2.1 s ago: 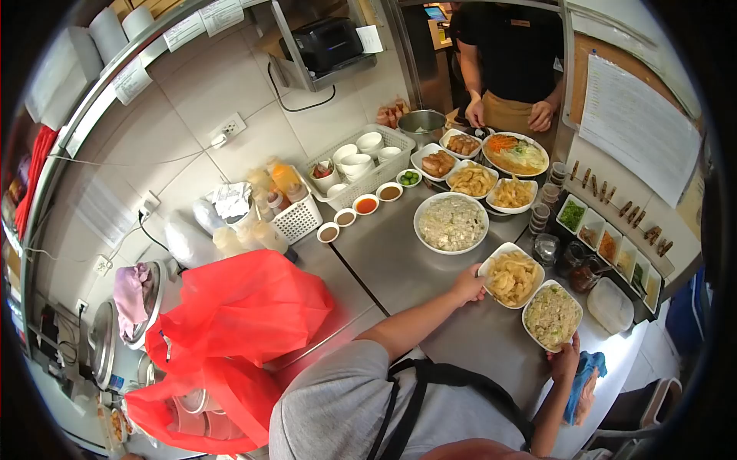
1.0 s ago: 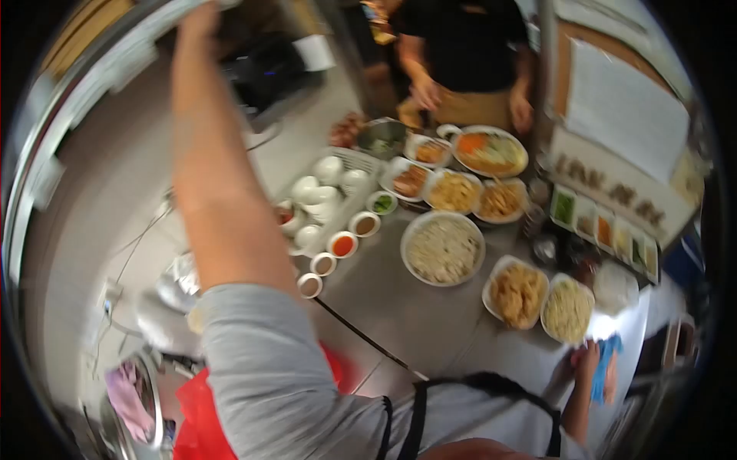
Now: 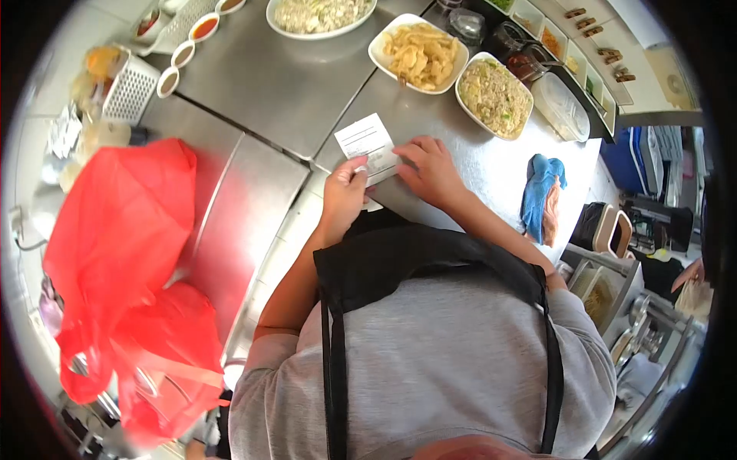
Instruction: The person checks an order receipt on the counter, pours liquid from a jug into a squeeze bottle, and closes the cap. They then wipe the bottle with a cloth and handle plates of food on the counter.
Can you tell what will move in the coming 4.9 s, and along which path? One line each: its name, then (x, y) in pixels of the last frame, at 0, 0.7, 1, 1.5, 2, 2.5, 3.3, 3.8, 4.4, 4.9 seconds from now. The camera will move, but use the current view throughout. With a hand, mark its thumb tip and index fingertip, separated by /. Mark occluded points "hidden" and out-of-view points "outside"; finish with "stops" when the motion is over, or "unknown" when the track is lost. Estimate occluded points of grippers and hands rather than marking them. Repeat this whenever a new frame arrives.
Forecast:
white paper order receipt: (368, 148) (374, 172) (373, 169) (378, 169) (376, 173) stops
left hand: (364, 171)/(367, 160) (384, 191)/(368, 167) (383, 190)/(368, 165) (382, 191)/(367, 166) (386, 196)/(367, 167) (386, 195)/(365, 165) (383, 193)/(368, 181) (384, 194)/(369, 182) unknown
right hand: (404, 169)/(399, 152) (412, 169)/(398, 163) (402, 162)/(390, 163) (416, 251)/(396, 231) (422, 189)/(402, 182) (420, 181)/(400, 176) stops

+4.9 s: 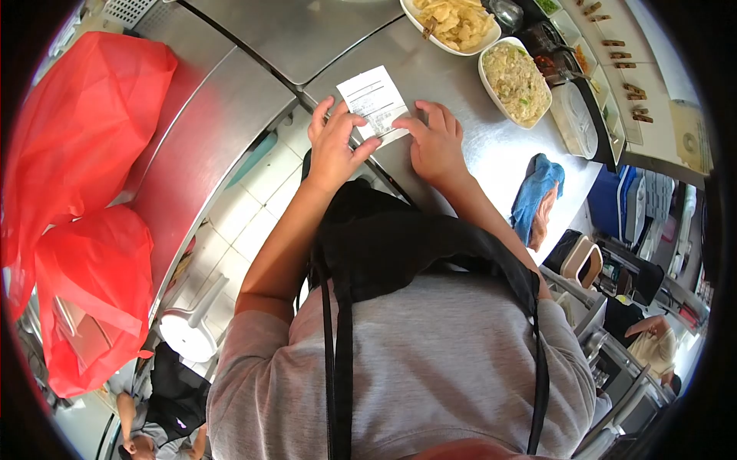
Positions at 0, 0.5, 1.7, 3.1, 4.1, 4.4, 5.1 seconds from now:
right hand: (422, 139)/(401, 123) (419, 138)/(400, 126) (442, 117)/(430, 109) (403, 121)/(411, 87) unknown

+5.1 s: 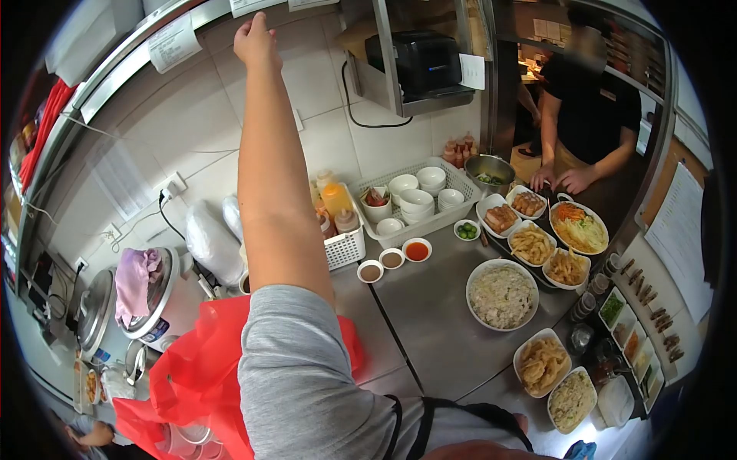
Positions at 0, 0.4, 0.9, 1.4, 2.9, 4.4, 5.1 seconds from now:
wooden clothespin: (484, 239) (484, 239) (484, 239) (484, 239) (484, 239) (471, 264) (451, 298)
left hand: (263, 14)/(255, 21) (262, 25)/(257, 29) (236, 46)/(232, 49) (224, 64)/(228, 68) (465, 270)/(465, 263) (469, 267)/(462, 267) (446, 305)/(439, 302)

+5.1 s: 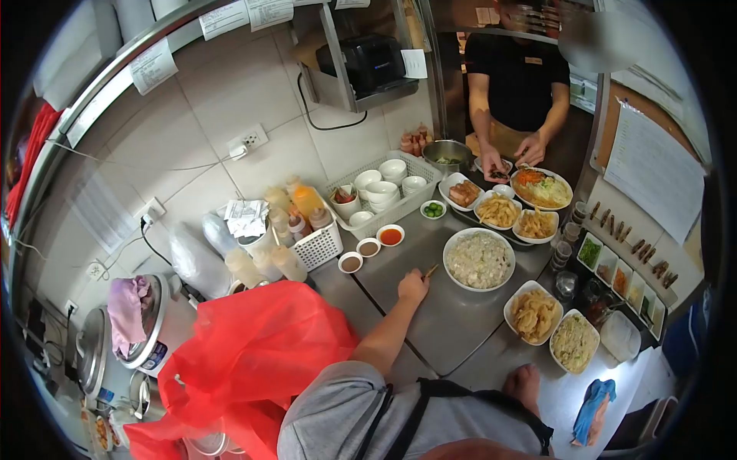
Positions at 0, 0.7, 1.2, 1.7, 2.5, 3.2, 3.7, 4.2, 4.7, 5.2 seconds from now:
wooden clothespin: (431, 271) (432, 287) (438, 291) (438, 292) (467, 295) (636, 245) (635, 242) hidden hidden hidden
left hand: (427, 279)/(420, 278) (424, 296)/(420, 292) (426, 298)/(423, 294) (426, 298)/(423, 296) (439, 321)/(440, 311) (442, 320)/(441, 310) (439, 322)/(441, 312) (408, 239)/(407, 234) (369, 214)/(363, 209) (396, 181)/(390, 180)
right hand: (515, 377)/(515, 377) (514, 378)/(515, 377) (514, 377)/(515, 377) (509, 373)/(510, 372) (477, 297)/(480, 291) (639, 234)/(641, 234) (639, 232)/(642, 233) (634, 229)/(637, 221) (601, 264)/(598, 253) (489, 322)/(487, 318)

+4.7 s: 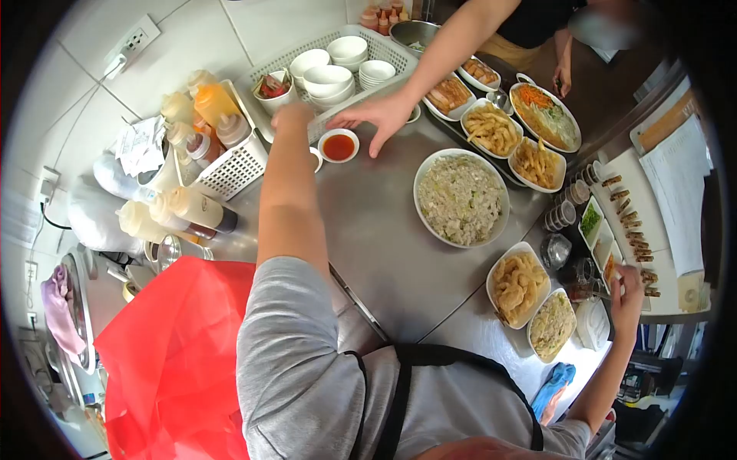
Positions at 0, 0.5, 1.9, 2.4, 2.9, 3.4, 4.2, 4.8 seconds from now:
small white sauce bowl: hidden hidden (382, 176) (374, 259) stops
translucent squeeze bottle of pale sauce: (140, 222) (140, 222) (140, 222) (140, 222) (140, 222) (140, 225) (400, 273) (457, 273)
left hand: (307, 114)/(300, 106) (351, 68)/(342, 66) (364, 177)/(363, 176) (354, 175)/(335, 145) (142, 195)/(116, 189) (124, 187)/(99, 187) (332, 221)/(334, 192) (383, 283)/(357, 239)
right hand: (619, 280)/(620, 265) (477, 326)/(474, 318) (413, 315)/(409, 314) (412, 314)/(411, 313) (412, 315)/(410, 313) (412, 314)/(412, 312) (404, 303)/(411, 236) (453, 285)/(429, 256)

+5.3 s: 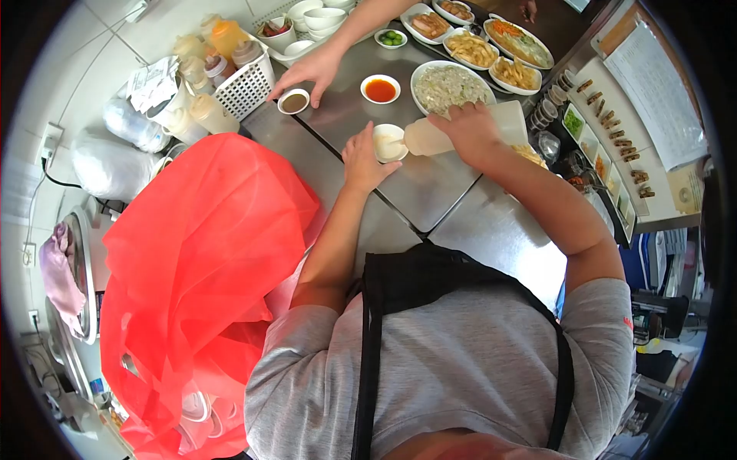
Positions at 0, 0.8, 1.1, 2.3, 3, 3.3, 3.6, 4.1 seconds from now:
translucent squeeze bottle of pale sauce: (463, 130) (464, 129) (461, 125) (462, 126) (466, 136) (472, 160) stops
right hand: (458, 136)/(439, 119) (456, 135)/(438, 119) (457, 128)/(431, 111) (456, 129)/(433, 113) (467, 146)/(440, 117) (475, 177)/(462, 135) (475, 171)/(457, 134) (474, 167)/(458, 137)

